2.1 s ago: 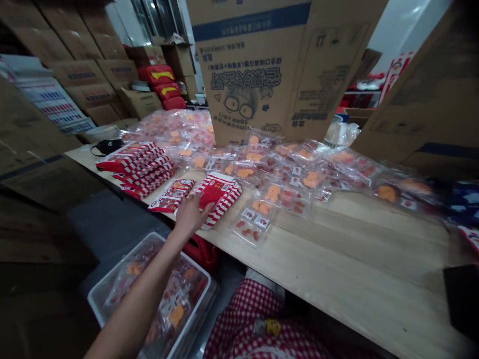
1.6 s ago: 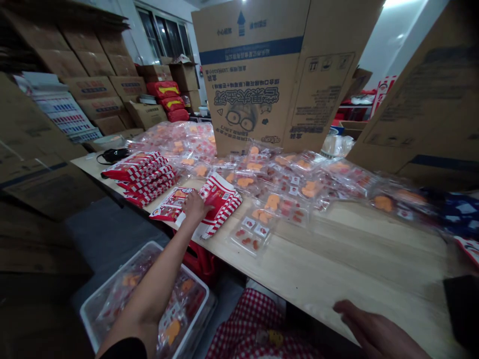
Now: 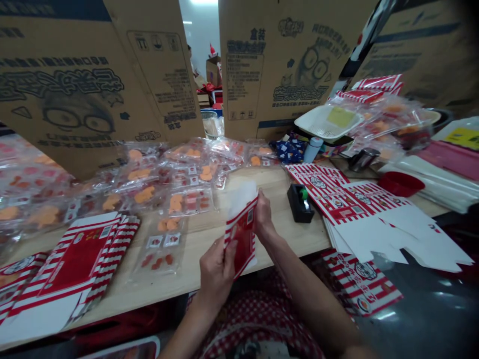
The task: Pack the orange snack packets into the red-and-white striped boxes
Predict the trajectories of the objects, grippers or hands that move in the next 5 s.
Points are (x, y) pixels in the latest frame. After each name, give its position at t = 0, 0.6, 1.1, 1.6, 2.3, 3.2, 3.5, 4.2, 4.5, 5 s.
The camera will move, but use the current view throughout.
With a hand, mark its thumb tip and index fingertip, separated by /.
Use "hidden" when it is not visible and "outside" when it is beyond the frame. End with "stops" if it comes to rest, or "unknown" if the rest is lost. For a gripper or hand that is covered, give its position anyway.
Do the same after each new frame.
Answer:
red-and-white striped box: (242, 233) (232, 254) (236, 276) (239, 285) (241, 284) (233, 282) (220, 222) (229, 218) (238, 217) (238, 220)
left hand: (233, 244)/(237, 243) (205, 222)/(201, 210) (211, 232)/(212, 221) (220, 245)/(222, 242) (220, 241)/(224, 237) (227, 245)/(229, 239) (219, 223)/(221, 214) (229, 218)/(230, 215) (230, 222)/(230, 221) (231, 227)/(236, 218)
right hand: (258, 184)/(253, 200) (243, 211)/(239, 209) (243, 227)/(240, 221) (249, 242)/(237, 243) (247, 243)/(248, 240) (254, 235)/(248, 234) (311, 209)/(311, 208) (306, 217)/(309, 221) (259, 224)/(253, 220) (235, 222)/(235, 199)

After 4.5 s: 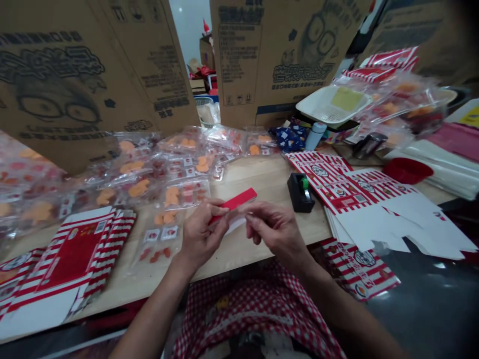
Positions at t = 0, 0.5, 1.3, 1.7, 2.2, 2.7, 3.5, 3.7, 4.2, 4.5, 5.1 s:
red-and-white striped box: (236, 209) (232, 214) (228, 214) (238, 208) (228, 221) (231, 260) (206, 237) (207, 234) (208, 232) (205, 239) (203, 243)
clear packet of orange and red snacks: (186, 193) (186, 193) (186, 193) (186, 193) (186, 193) (182, 198) (255, 196) (260, 201) (257, 216) (265, 204) (266, 232)
left hand: (224, 217)/(225, 216) (225, 222)/(231, 213) (224, 209)/(226, 206) (221, 244)/(227, 246) (232, 277)/(232, 252) (216, 298)/(219, 278) (209, 247)/(204, 219) (226, 259)/(222, 212) (230, 246)/(223, 211) (227, 257)/(226, 213) (224, 260)/(230, 218)
right hand: (256, 218)/(249, 214) (230, 217)/(230, 192) (232, 221)/(230, 184) (280, 209)/(280, 194) (266, 208)/(259, 205) (204, 213)/(181, 199) (269, 210)/(255, 199) (263, 209)/(260, 190) (252, 206)/(253, 198) (260, 189)/(261, 179) (251, 217)/(238, 216)

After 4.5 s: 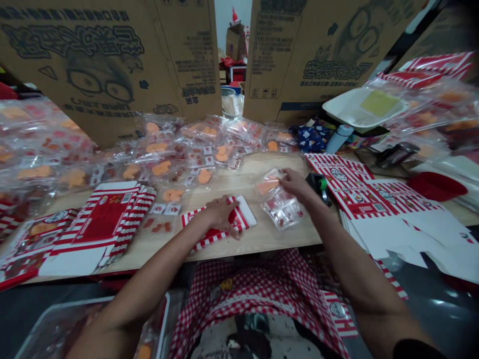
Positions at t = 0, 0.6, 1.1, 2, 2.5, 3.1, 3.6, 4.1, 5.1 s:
red-and-white striped box: (219, 221) (218, 225) (219, 226) (226, 226) (226, 226) (230, 198) (240, 198) (230, 194) (242, 188)
clear packet of orange and red snacks: (279, 198) (278, 223) (276, 222) (271, 214) (273, 216) (272, 168) (232, 162) (212, 164) (244, 163)
left hand: (239, 240)/(240, 201) (235, 243)/(244, 206) (237, 245)/(247, 204) (223, 248)/(217, 218) (224, 249)/(218, 222) (227, 217)/(204, 196) (237, 199)/(231, 187) (210, 178)/(219, 172) (229, 173)/(228, 170)
right hand: (277, 183)/(278, 173) (266, 207)/(253, 205) (246, 212)/(246, 214) (281, 209)/(284, 196) (280, 207)/(281, 208) (269, 168)/(261, 163) (239, 177)/(234, 178) (246, 181)/(225, 170) (267, 185)/(263, 164)

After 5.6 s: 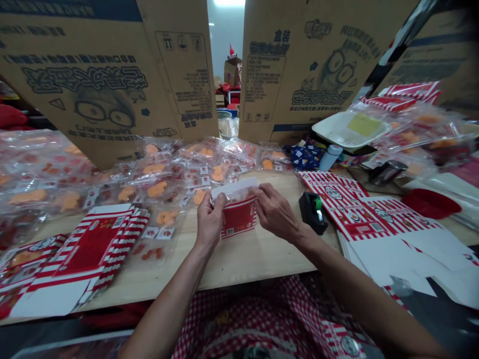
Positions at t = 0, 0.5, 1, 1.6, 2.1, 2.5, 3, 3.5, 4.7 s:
red-and-white striped box: (238, 212) (240, 213) (238, 209) (238, 219) (240, 224) (240, 224) (239, 227) (237, 230) (235, 233)
left hand: (227, 193)/(226, 194) (227, 199)/(225, 195) (219, 198)/(212, 193) (219, 203)/(208, 202) (221, 216)/(209, 209) (222, 218)/(216, 218) (223, 221)/(228, 216) (226, 217)/(224, 209) (219, 225)/(225, 217)
right hand: (259, 204)/(249, 192) (260, 199)/(253, 199) (261, 201)/(258, 186) (257, 220)/(246, 206) (263, 212)/(261, 201) (259, 218)/(251, 213) (262, 214)/(255, 212) (256, 217)/(250, 213) (257, 217)/(261, 223)

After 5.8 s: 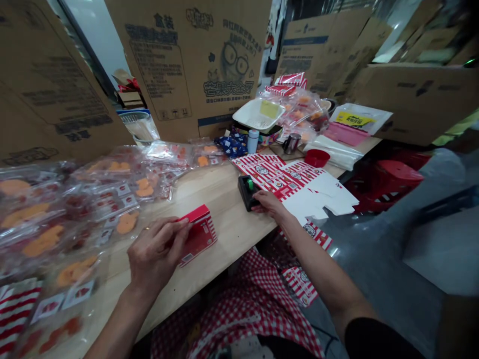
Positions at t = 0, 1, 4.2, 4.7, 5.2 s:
red-and-white striped box: hidden hidden outside outside (157, 277)
left hand: (187, 228)/(188, 227) (184, 230)/(186, 228) outside outside (170, 306)/(148, 264)
right hand: (251, 196)/(254, 198) (257, 215)/(263, 219) (175, 289)/(170, 284) (127, 290)/(103, 283) (172, 244)/(173, 235)

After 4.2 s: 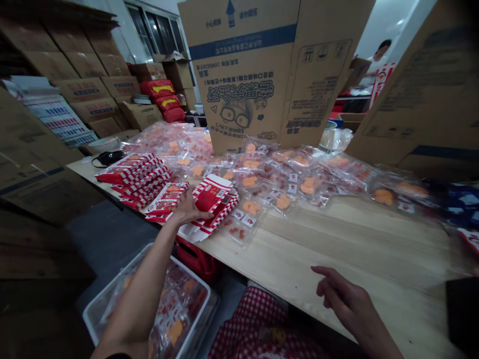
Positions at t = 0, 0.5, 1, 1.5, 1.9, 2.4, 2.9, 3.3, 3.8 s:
red-and-white striped box: (207, 200) (223, 201) (292, 251) (306, 254) (331, 248) (332, 262) (332, 278) (337, 266) (347, 271)
left hand: (211, 214)/(194, 190) (226, 226)/(213, 190) (292, 281)/(294, 236) (310, 276)/(297, 226) (316, 237)/(311, 237) (332, 258)/(316, 235) (320, 265)/(315, 232) (335, 257)/(329, 252) (337, 259)/(335, 271)
right hand: (321, 283)/(312, 272) (303, 247)/(292, 228) (316, 240)/(317, 233) (327, 242)/(315, 236) (379, 226)/(371, 222) (374, 245)/(353, 234) (348, 255)/(350, 263) (391, 234)/(381, 232) (394, 233)/(367, 245)

